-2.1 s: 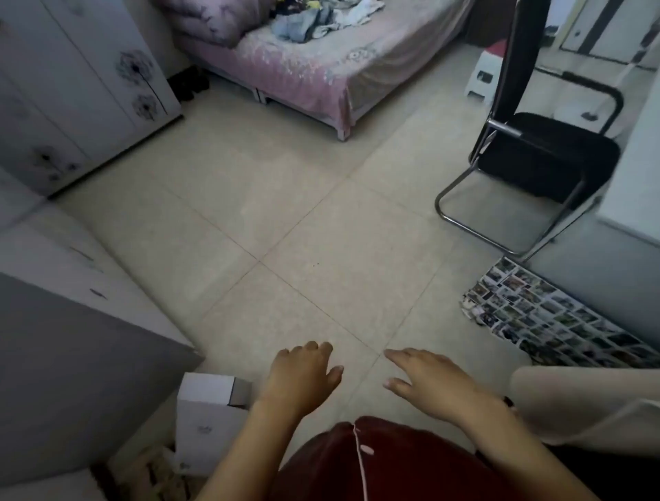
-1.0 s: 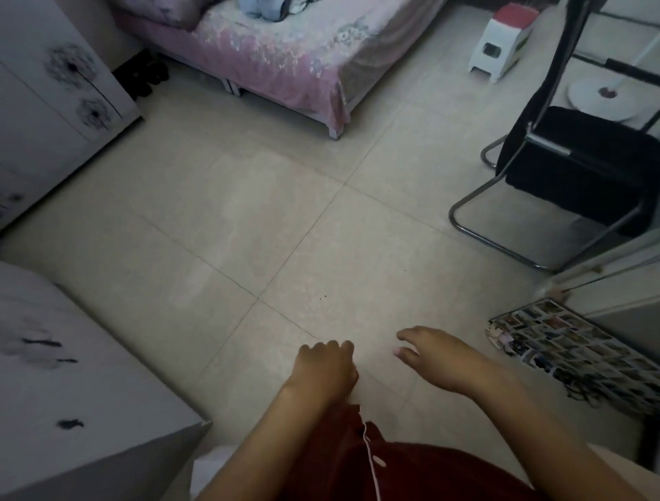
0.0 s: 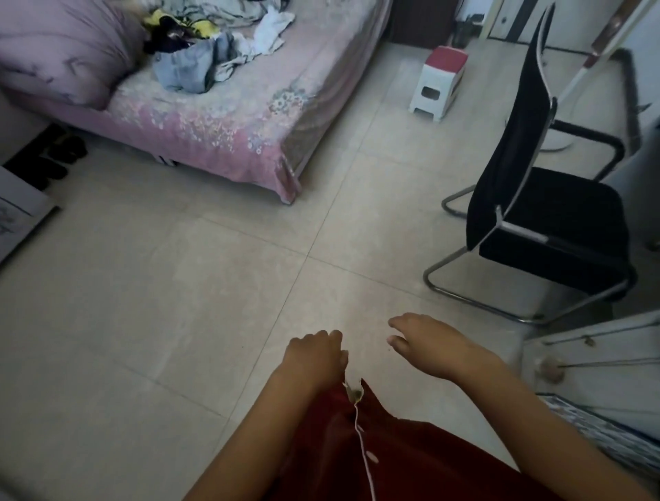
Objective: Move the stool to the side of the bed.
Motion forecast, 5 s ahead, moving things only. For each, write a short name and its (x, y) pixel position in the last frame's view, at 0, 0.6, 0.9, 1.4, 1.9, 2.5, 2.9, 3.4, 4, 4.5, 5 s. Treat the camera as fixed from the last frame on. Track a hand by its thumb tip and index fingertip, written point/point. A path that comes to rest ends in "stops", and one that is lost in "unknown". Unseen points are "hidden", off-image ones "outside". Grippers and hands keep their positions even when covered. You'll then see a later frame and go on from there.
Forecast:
left hand: (344, 340)/(335, 331) (304, 189)/(298, 192) (307, 147)/(301, 147) (347, 83)/(338, 89) (358, 45)/(351, 52) (363, 1)/(356, 9) outside outside outside (444, 24)/(438, 28) (435, 63)/(427, 58)
right hand: (385, 330)/(388, 323) (343, 189)/(348, 187) (337, 156)/(342, 151) (367, 90)/(369, 91) (374, 46)/(375, 49) (380, 3)/(382, 9) outside outside outside (450, 26)/(452, 31) (445, 67)/(461, 66)

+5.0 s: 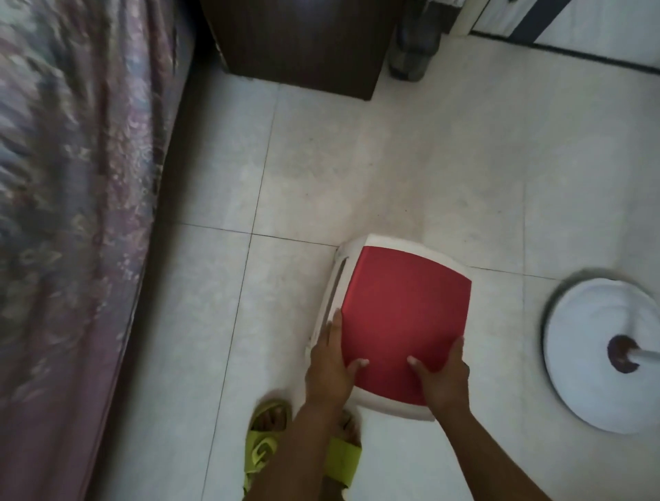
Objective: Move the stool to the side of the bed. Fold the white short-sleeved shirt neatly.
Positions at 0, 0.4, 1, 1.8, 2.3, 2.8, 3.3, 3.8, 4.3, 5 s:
white plastic stool with red seat: (400, 322) (340, 306) (301, 305) (283, 294) (283, 294) hidden hidden hidden hidden hidden
left hand: (367, 355)/(333, 305) (304, 348)/(263, 299) (249, 362)/(238, 335) unknown
right hand: (404, 357)/(457, 336) (334, 345)/(393, 315) (322, 345)/(338, 321) unknown

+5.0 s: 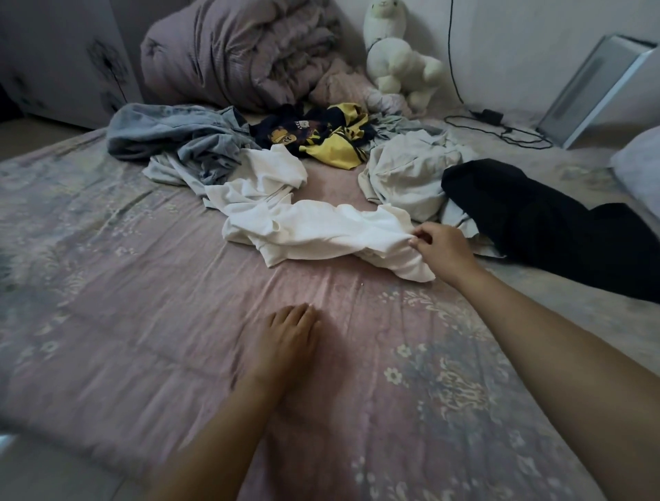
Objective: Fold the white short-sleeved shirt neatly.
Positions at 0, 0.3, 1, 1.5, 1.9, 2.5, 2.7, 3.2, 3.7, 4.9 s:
white short-sleeved shirt: (328, 233) (326, 235) (327, 237) (315, 285) (390, 337) (533, 303) (596, 288) (536, 333) (543, 304) (647, 131)
left hand: (321, 322)/(314, 316) (367, 288)/(359, 284) (285, 369)/(261, 379) outside/(128, 478) (277, 381)/(257, 321) outside/(409, 356) outside/(458, 404) (335, 237)/(262, 303) unknown
right hand: (409, 237)/(409, 237) (401, 240)/(400, 240) (397, 238)/(396, 234) (353, 282)/(355, 272) (404, 232)/(403, 235) outside unknown

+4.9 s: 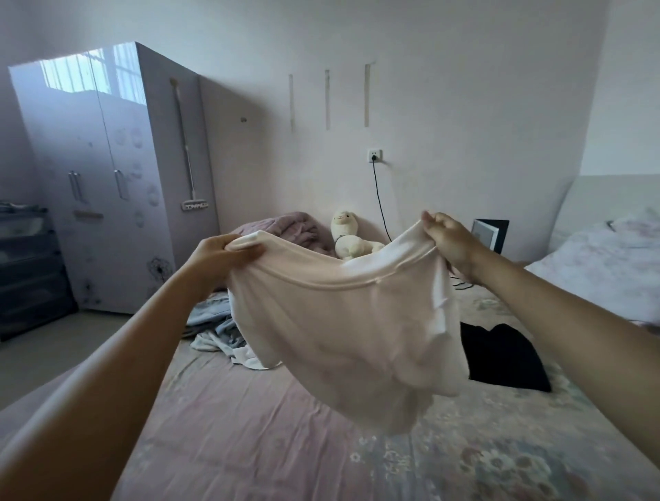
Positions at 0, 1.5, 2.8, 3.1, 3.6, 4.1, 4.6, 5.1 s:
white short-sleeved shirt: (356, 325) (334, 325) (328, 327) (336, 344) (328, 315) (344, 317) (343, 338) (326, 333)
left hand: (263, 245)/(260, 247) (264, 237)/(260, 247) (241, 212)/(241, 223) (237, 217)/(239, 227) (239, 205)/(237, 219) (250, 236)/(245, 229) (247, 246)/(240, 245) (248, 270)/(250, 269)
right hand: (415, 216)/(415, 227) (404, 250)/(405, 252) (423, 227)/(419, 233) (392, 256)/(404, 230) (418, 231)/(421, 231) (418, 235)/(428, 235) (423, 242)/(433, 257) (382, 262)/(378, 265)

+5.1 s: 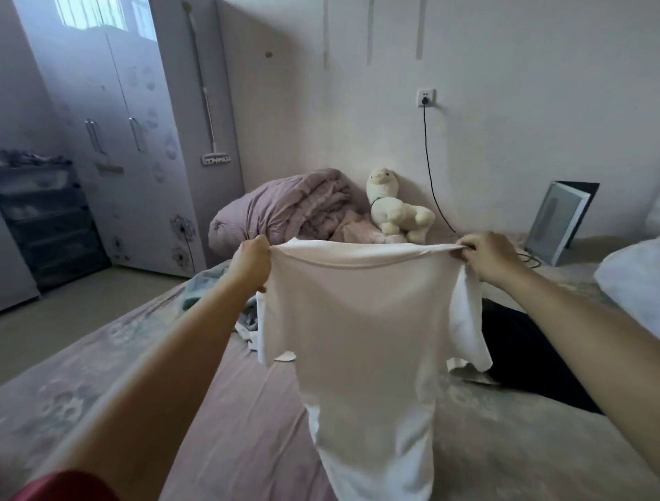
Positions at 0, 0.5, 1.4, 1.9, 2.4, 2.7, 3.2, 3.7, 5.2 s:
white short-sleeved shirt: (369, 346) (364, 264) (370, 448) (370, 471) (373, 467) (384, 478) (380, 479) (391, 479) (358, 495)
left hand: (259, 248)/(263, 247) (267, 233)/(270, 231) outside outside outside outside outside/(412, 481) (274, 447)/(266, 435) (246, 487)/(258, 475)
right hand: (458, 245)/(450, 249) (471, 242)/(457, 235) outside (499, 498)/(489, 471) (515, 485)/(525, 476) outside outside/(461, 464) (305, 499)/(305, 458) (310, 461)/(314, 455)

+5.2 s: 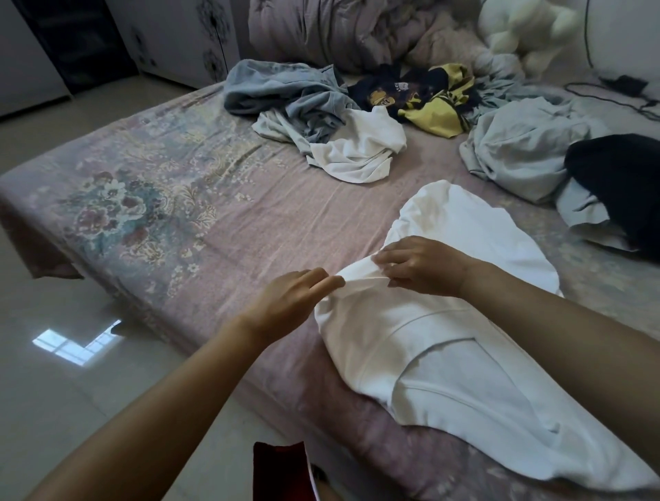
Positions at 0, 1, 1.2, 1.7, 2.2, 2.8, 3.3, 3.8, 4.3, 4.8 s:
white short-sleeved shirt: (454, 325) (449, 305) (473, 315) (478, 320) (488, 334) (454, 300) (447, 293) (433, 289) stops
left hand: (318, 293)/(333, 285) (278, 276)/(274, 250) (349, 291)/(349, 259) (399, 425)/(400, 357) (446, 360)/(441, 296) (476, 276)/(466, 252) (474, 276)/(462, 255) stops
right hand: (391, 284)/(397, 278) (343, 235)/(336, 223) (388, 274)/(393, 241) (537, 486)/(537, 400) (542, 404)/(530, 351) (510, 207)/(501, 197) (524, 199)/(520, 196) (434, 182)/(442, 192) (435, 169)/(445, 174) (417, 190)/(416, 182)

